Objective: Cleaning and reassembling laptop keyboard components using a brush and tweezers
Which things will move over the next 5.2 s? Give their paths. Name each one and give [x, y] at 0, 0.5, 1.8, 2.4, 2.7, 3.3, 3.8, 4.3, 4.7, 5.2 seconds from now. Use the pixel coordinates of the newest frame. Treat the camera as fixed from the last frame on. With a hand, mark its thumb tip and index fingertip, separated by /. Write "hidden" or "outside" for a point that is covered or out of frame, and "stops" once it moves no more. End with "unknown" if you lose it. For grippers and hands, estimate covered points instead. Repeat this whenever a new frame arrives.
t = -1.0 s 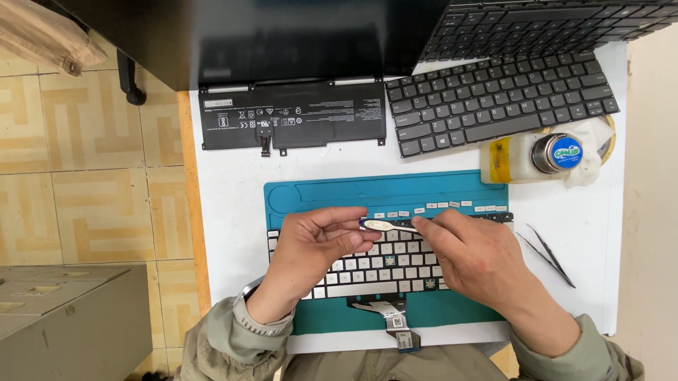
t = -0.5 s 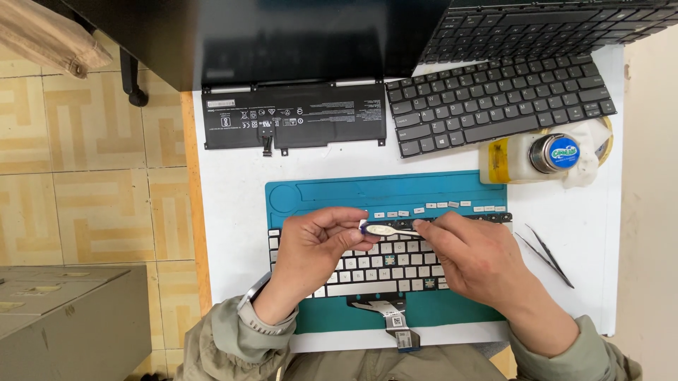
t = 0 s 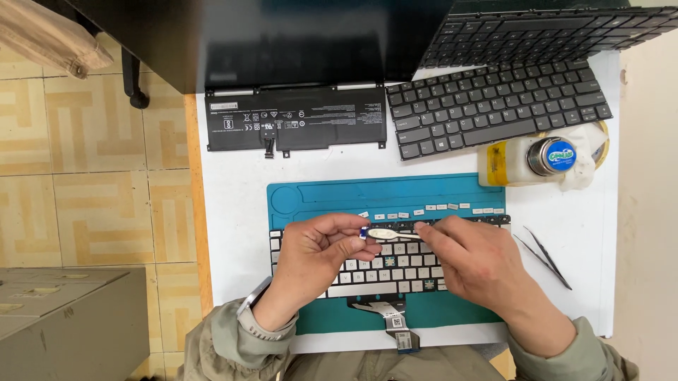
blue and white toothbrush: [410, 236] [426, 245] [417, 247] [417, 241] [419, 243] [424, 246] [435, 243] [436, 241] [413, 266] [449, 256]
small silver keycap: [363, 231] hidden [358, 235] [360, 237] [361, 239] [363, 241] [363, 243] [366, 246] [362, 250] [357, 255]
left hand: [362, 240]/[367, 222] [357, 241]/[362, 232] [353, 236]/[370, 226] [366, 249]/[380, 227] [366, 250]/[380, 229] [367, 250]/[376, 233] [367, 250]/[376, 236] [369, 254]/[377, 240] [365, 255]/[374, 241] [360, 265]/[370, 250]
right hand: [439, 235]/[423, 231] [446, 244]/[429, 235] [432, 247]/[418, 236] [437, 244]/[420, 235] [438, 245]/[420, 240] [443, 247]/[426, 240] [454, 247]/[430, 248] [457, 243]/[436, 238] [431, 260]/[419, 252] [470, 262]/[458, 258]

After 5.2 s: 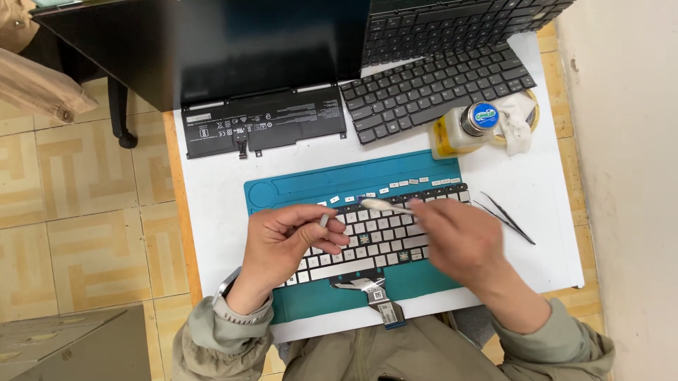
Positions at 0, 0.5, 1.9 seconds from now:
blue and white toothbrush: [404, 211] [510, 177] [505, 177]
small silver keycap: [323, 220] [313, 224] [343, 234]
black tweezers: [507, 220] [507, 220] [368, 225]
left hand: [327, 228]/[335, 215] [316, 234]/[323, 218] [335, 234]/[344, 239]
right hand: [426, 217]/[416, 215] [529, 184]/[523, 173] [375, 228]/[368, 214]

